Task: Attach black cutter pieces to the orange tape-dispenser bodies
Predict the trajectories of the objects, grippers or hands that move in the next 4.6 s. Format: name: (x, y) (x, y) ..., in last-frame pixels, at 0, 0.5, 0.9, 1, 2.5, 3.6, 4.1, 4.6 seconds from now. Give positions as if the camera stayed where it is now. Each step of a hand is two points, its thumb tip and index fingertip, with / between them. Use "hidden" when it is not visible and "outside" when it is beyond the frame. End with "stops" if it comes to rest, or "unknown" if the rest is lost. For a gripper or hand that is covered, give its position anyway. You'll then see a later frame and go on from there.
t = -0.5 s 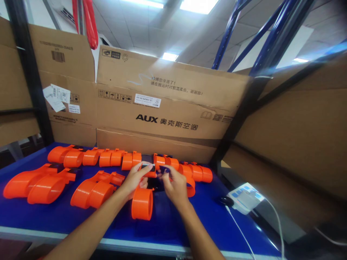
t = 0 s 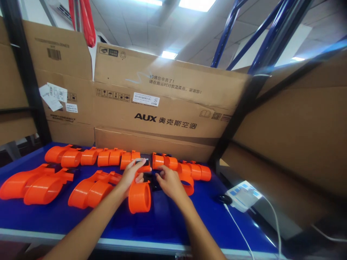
orange tape-dispenser body: (139, 195) (139, 198) (137, 196) (138, 194) (137, 189) (128, 183) (130, 183) hidden
left hand: (145, 159)/(144, 161) (146, 158)/(147, 168) (141, 157)/(148, 163) (141, 158)/(148, 160) (138, 158)/(141, 153) (128, 153)/(133, 154) (127, 153)/(132, 152) unknown
right hand: (158, 173)/(156, 171) (155, 170)/(151, 161) (151, 168)/(148, 163) (152, 166)/(149, 162) (158, 164)/(154, 161) (161, 162)/(160, 161) (142, 182)/(139, 178) (148, 178)/(146, 177)

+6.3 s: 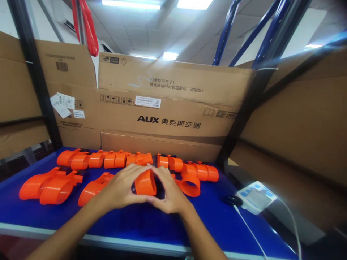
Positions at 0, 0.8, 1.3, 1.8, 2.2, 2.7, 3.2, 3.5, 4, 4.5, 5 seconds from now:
orange tape-dispenser body: (145, 182) (104, 185) (81, 187) stops
orange tape-dispenser body: (58, 188) hidden hidden (78, 156) (144, 161) (158, 182) (157, 186) (158, 189) (158, 188) (152, 188) (147, 188)
right hand: (148, 198)/(150, 165) (151, 181)/(147, 170) (151, 180)/(147, 171) (148, 180)/(144, 175) (155, 167)/(153, 166) (164, 162)/(159, 159) (162, 166)/(161, 164) (162, 168)/(160, 169) (163, 170)/(159, 167) (167, 179)/(165, 179) (168, 182)/(167, 182)

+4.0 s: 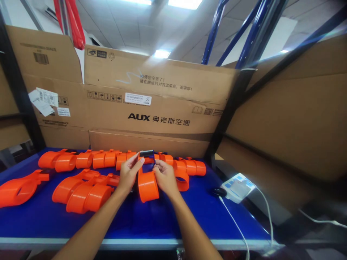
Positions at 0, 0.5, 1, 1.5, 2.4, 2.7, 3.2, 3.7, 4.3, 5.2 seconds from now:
orange tape-dispenser body: (147, 185) (142, 185) (137, 186) (144, 191) (143, 191) (143, 193) (143, 196) (139, 192) (140, 192) (142, 196)
right hand: (153, 166)/(150, 164) (158, 176)/(156, 176) (159, 178)/(157, 178) (151, 167)/(149, 157) (153, 171)/(149, 156) (154, 174)/(148, 158) (151, 170)/(149, 162) (158, 168)/(155, 167) (159, 171)/(154, 168) (151, 168)/(147, 162)

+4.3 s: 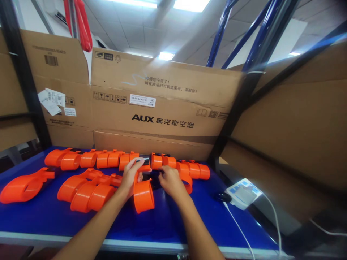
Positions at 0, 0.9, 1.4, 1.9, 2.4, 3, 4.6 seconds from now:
orange tape-dispenser body: (143, 194) (144, 198) (142, 197) (140, 195) (145, 205) (144, 202) hidden
black cutter piece: (144, 161) (149, 166) hidden hidden hidden hidden hidden
right hand: (162, 173)/(157, 170) (154, 170)/(150, 164) (154, 174)/(154, 171) (153, 173)/(152, 173) (152, 169)/(152, 168) (155, 167)/(154, 166) (153, 175)/(148, 166)

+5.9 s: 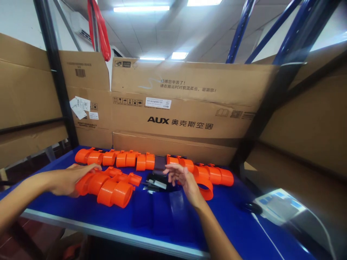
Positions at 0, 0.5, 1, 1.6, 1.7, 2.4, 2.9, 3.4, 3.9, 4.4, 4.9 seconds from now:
orange tape-dispenser body: (95, 157) (98, 158) (99, 154) (156, 171) (165, 184) (168, 191) (166, 193) (164, 191) (152, 184) (154, 186) (163, 201)
left hand: (75, 180)/(87, 165) (101, 155)/(102, 149) (104, 155)/(106, 146) (150, 179)/(167, 163) (157, 190)/(175, 176) (169, 163)/(168, 156) (167, 165)/(165, 156) (163, 162)/(163, 160) (149, 156)/(155, 164) (151, 158)/(150, 164) (167, 170)/(166, 166)
right hand: (185, 166)/(167, 165) (191, 163)/(171, 165) (192, 163)/(173, 165) (172, 166)/(168, 161) (172, 166)/(169, 161) (173, 170)/(171, 165) (172, 172)/(166, 170) (172, 171)/(169, 165) (175, 176)/(173, 176) (167, 184)/(166, 186) (171, 174)/(170, 163)

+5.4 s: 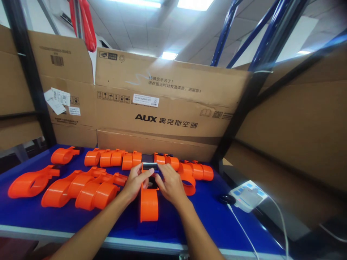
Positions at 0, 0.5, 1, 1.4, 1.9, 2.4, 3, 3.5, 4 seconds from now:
orange tape-dispenser body: (149, 202) (147, 198) (148, 199) (146, 200) (147, 202) (143, 197) (144, 198) (145, 202) (145, 202)
left hand: (154, 169)/(152, 169) (150, 165)/(148, 165) (152, 166)/(148, 170) (150, 163)/(149, 166) (151, 166)/(151, 168) (145, 161)/(144, 164) (147, 162)/(143, 166) (149, 163)/(149, 168) (149, 163)/(149, 168)
right hand: (157, 173)/(154, 164) (157, 174)/(153, 160) (158, 174)/(154, 161) (156, 174)/(155, 163) (157, 174)/(153, 166) (166, 166)/(163, 170) (163, 176)/(158, 172) (160, 171)/(157, 166) (158, 172)/(155, 166)

